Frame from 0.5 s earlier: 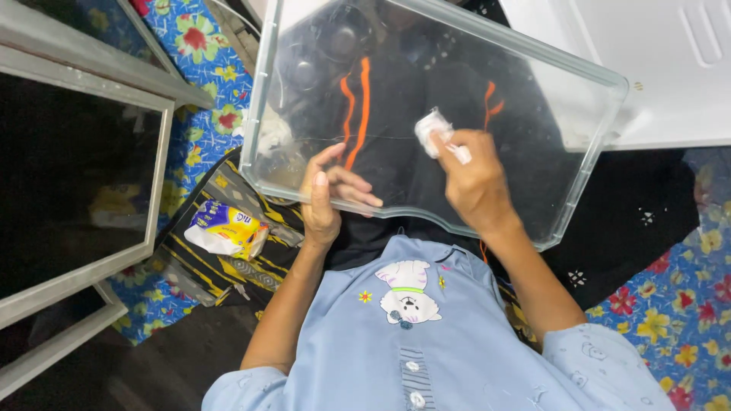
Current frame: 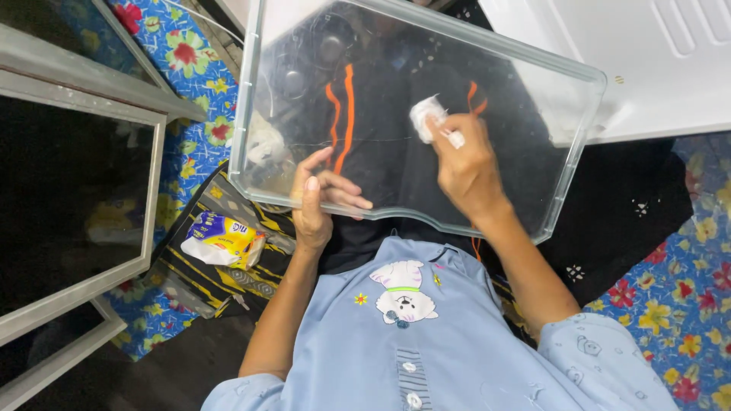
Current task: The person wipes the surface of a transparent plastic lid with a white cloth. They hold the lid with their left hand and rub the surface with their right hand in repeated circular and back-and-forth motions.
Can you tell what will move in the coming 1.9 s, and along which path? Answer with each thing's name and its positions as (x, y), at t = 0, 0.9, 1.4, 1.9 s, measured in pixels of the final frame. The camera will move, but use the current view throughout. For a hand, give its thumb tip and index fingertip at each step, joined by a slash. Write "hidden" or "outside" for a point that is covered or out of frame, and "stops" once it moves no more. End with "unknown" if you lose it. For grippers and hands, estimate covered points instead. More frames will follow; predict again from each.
white wiping cloth: (431, 120) (588, 95) (482, 60) (479, 122)
left hand: (309, 179)/(329, 150) (323, 177)/(332, 150) stops
right hand: (444, 136)/(432, 122) (581, 117)/(581, 89) (499, 81)/(482, 57) (485, 143)/(474, 127)

